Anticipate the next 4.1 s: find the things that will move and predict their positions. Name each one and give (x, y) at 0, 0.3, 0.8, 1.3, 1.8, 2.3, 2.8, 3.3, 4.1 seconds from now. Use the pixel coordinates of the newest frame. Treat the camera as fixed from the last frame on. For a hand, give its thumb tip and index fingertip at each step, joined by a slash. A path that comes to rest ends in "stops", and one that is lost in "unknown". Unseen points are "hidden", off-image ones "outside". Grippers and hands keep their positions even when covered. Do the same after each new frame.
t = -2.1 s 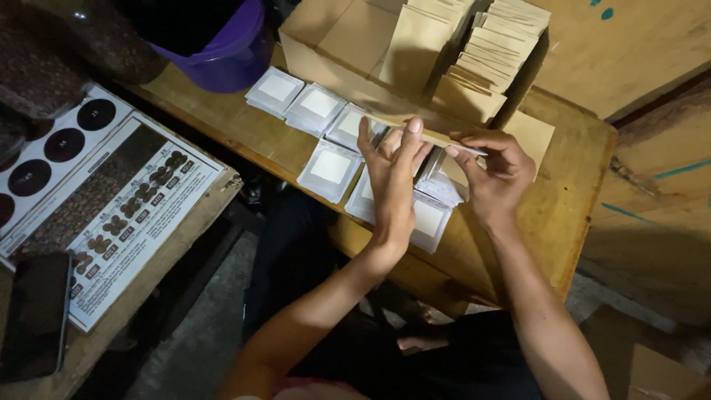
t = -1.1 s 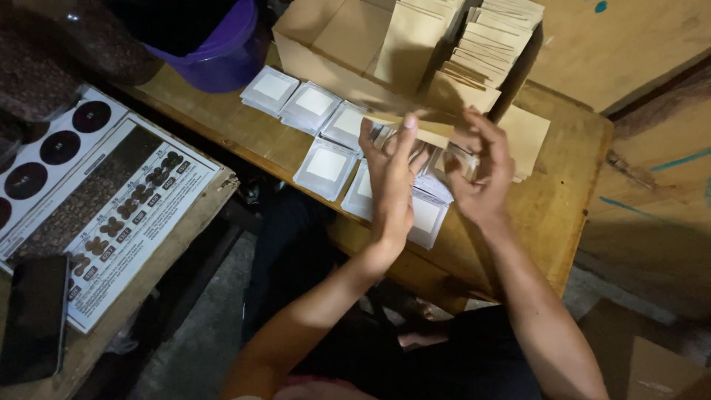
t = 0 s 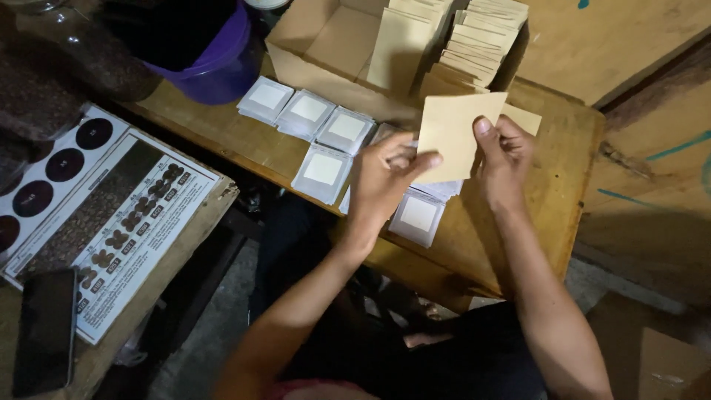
tan paper envelope: (458, 136) (445, 109) (449, 81) (404, 4) (386, 44) (386, 44) (387, 55) (399, 53) (403, 50)
left hand: (443, 159)/(431, 139) (423, 151)/(419, 136) (405, 114)/(402, 87) outside (370, 30)/(368, 33) (362, 36)/(366, 32) (361, 33)/(365, 25) (376, 74)/(387, 79) (381, 80)/(390, 80)
right hand: (486, 123)/(481, 133) (442, 144)/(457, 114) (479, 95)/(477, 84) outside/(445, 5) (409, 33)/(413, 36) (409, 42)/(423, 45) (444, 14)/(442, 7) (553, 70)/(543, 61) (545, 112)/(550, 107)

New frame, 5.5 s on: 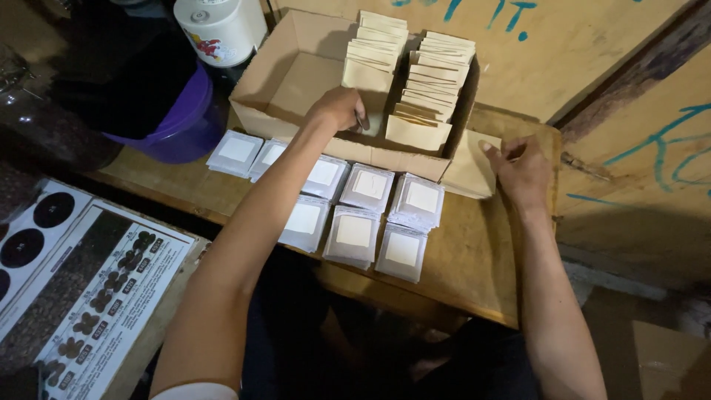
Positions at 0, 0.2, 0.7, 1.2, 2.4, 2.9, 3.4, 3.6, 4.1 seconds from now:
tan paper envelope: (472, 162) (473, 162) (482, 159) (490, 154) (490, 154) (487, 155) (497, 149) (499, 149) (529, 129)
left hand: (353, 123)/(364, 121) (353, 123)/(364, 122) (362, 124)/(366, 122) (362, 130)/(366, 125) (355, 113)/(367, 93) (351, 121)/(361, 120) (362, 118)/(359, 124) (348, 116)/(357, 114) (381, 121)/(377, 104)
right hand: (489, 147)/(509, 150) (488, 150)/(511, 151) (501, 142)/(512, 141) (508, 144)/(515, 144) (508, 139)/(513, 147) (504, 144)/(509, 143) (521, 129)/(528, 142) (523, 127)/(534, 146) (568, 116)/(570, 130)

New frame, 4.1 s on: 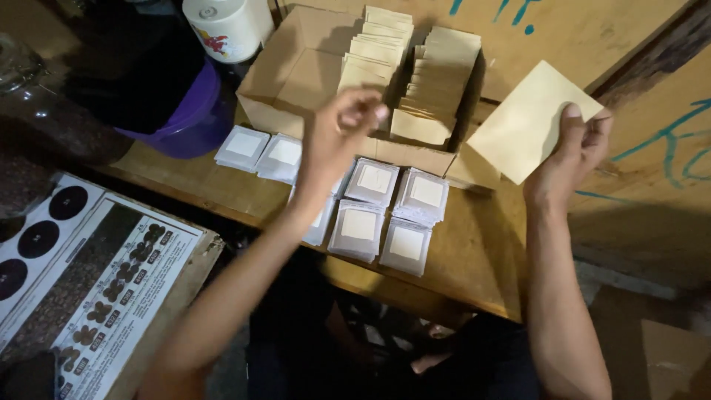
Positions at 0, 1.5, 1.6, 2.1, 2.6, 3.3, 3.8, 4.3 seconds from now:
tan paper envelope: (533, 122) (388, 178) (389, 178) (389, 180) (388, 183) (396, 192) (399, 152) (365, 170)
left hand: (385, 114)/(382, 98) (353, 193)/(358, 206) (352, 193)/(355, 204) (350, 196)/(348, 206) (352, 200)/(350, 206) (355, 191)/(359, 192) (369, 189)/(318, 151) (387, 185)/(318, 150)
right hand: (574, 109)/(576, 124) (424, 163)/(444, 147) (425, 164)/(440, 151) (429, 177)/(430, 168) (424, 174)/(426, 171) (430, 185)/(415, 161) (430, 196)/(417, 159) (390, 237)/(382, 189)

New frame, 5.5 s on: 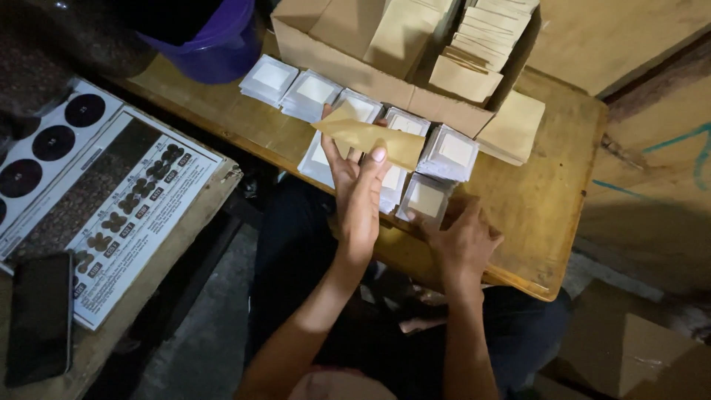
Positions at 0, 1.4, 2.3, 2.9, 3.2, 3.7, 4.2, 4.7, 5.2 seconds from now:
tan paper envelope: (370, 138) (401, 154) (416, 166) (424, 163) (451, 164) (483, 65) (409, 5) (403, 32) (406, 25)
white filter sachet: (425, 200) (469, 188) (466, 188) hidden hidden hidden hidden hidden hidden
left hand: (380, 152)/(331, 121) (405, 158)/(359, 129) (427, 157)/(365, 135) (400, 146)/(379, 145) (424, 152)/(413, 142) (426, 69)/(421, 64) (365, 3)/(369, 11) (384, 67)/(371, 55) (362, 47)/(388, 53)
right hand: (411, 213)/(462, 209) (462, 190)/(468, 185) (459, 188)/(472, 181) (466, 187)/(516, 166) (463, 181)/(479, 171) (520, 61)/(516, 75) outside (437, 20)/(431, 17) (439, 15)/(433, 10)

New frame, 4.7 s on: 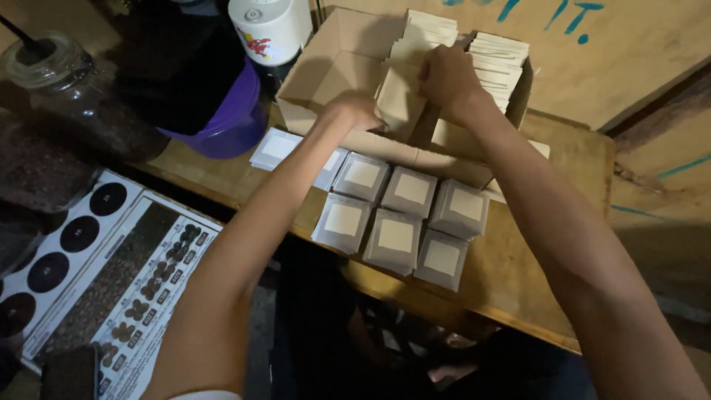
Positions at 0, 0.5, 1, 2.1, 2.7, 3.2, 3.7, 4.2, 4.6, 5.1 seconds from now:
tan paper envelope: (401, 98) (404, 90) (406, 81) (403, 91) (404, 93) (406, 96) (404, 104) (411, 104) (414, 106) (427, 120)
tan paper envelope: (538, 151) (538, 151) (538, 151) (538, 151) (538, 151) (538, 151) (538, 151) (538, 151) (538, 151) (529, 174)
left hand: (387, 132)/(373, 120) (364, 118)/(389, 117) (371, 116)/(396, 112) (393, 102)/(394, 93) (392, 109)/(385, 72) (395, 110)/(380, 76) (392, 113)/(374, 70) (388, 112)/(382, 86) (389, 115)/(384, 93) (394, 68)/(388, 45)
right hand: (433, 84)/(426, 82) (434, 79)/(428, 74) (435, 71)/(430, 47) (436, 89)/(452, 42) (442, 74)/(428, 57) (444, 77)/(428, 46) (498, 63)/outside (571, 126)/(595, 102) (541, 155)/(571, 137) (534, 178)/(574, 159)

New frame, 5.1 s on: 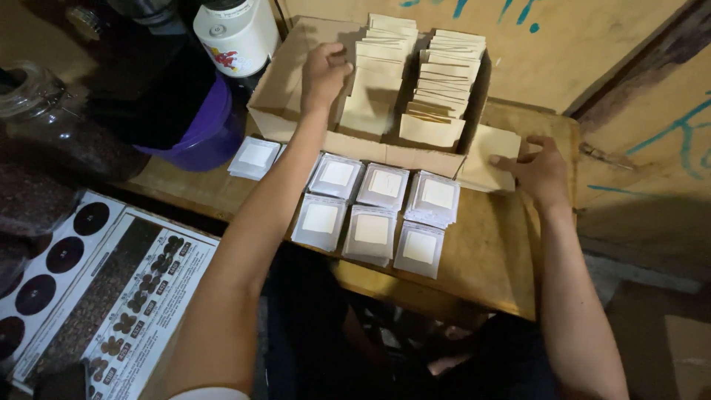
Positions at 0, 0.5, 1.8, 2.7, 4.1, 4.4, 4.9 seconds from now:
tan paper envelope: (491, 157) (549, 104) (415, 192) (427, 191) (441, 176) (411, 185) (382, 198)
left hand: (351, 66)/(343, 46) (401, 134)/(399, 104) (380, 197)/(381, 206) (388, 198)/(382, 208) (388, 192)/(368, 160) (410, 186)/(337, 159) (391, 195)/(326, 173)
right hand: (492, 159)/(529, 139) (552, 121)/(563, 111) (440, 182)/(454, 169) (450, 175)/(453, 169) (467, 160)/(453, 152) (430, 205)/(427, 186) (422, 209)/(418, 190)

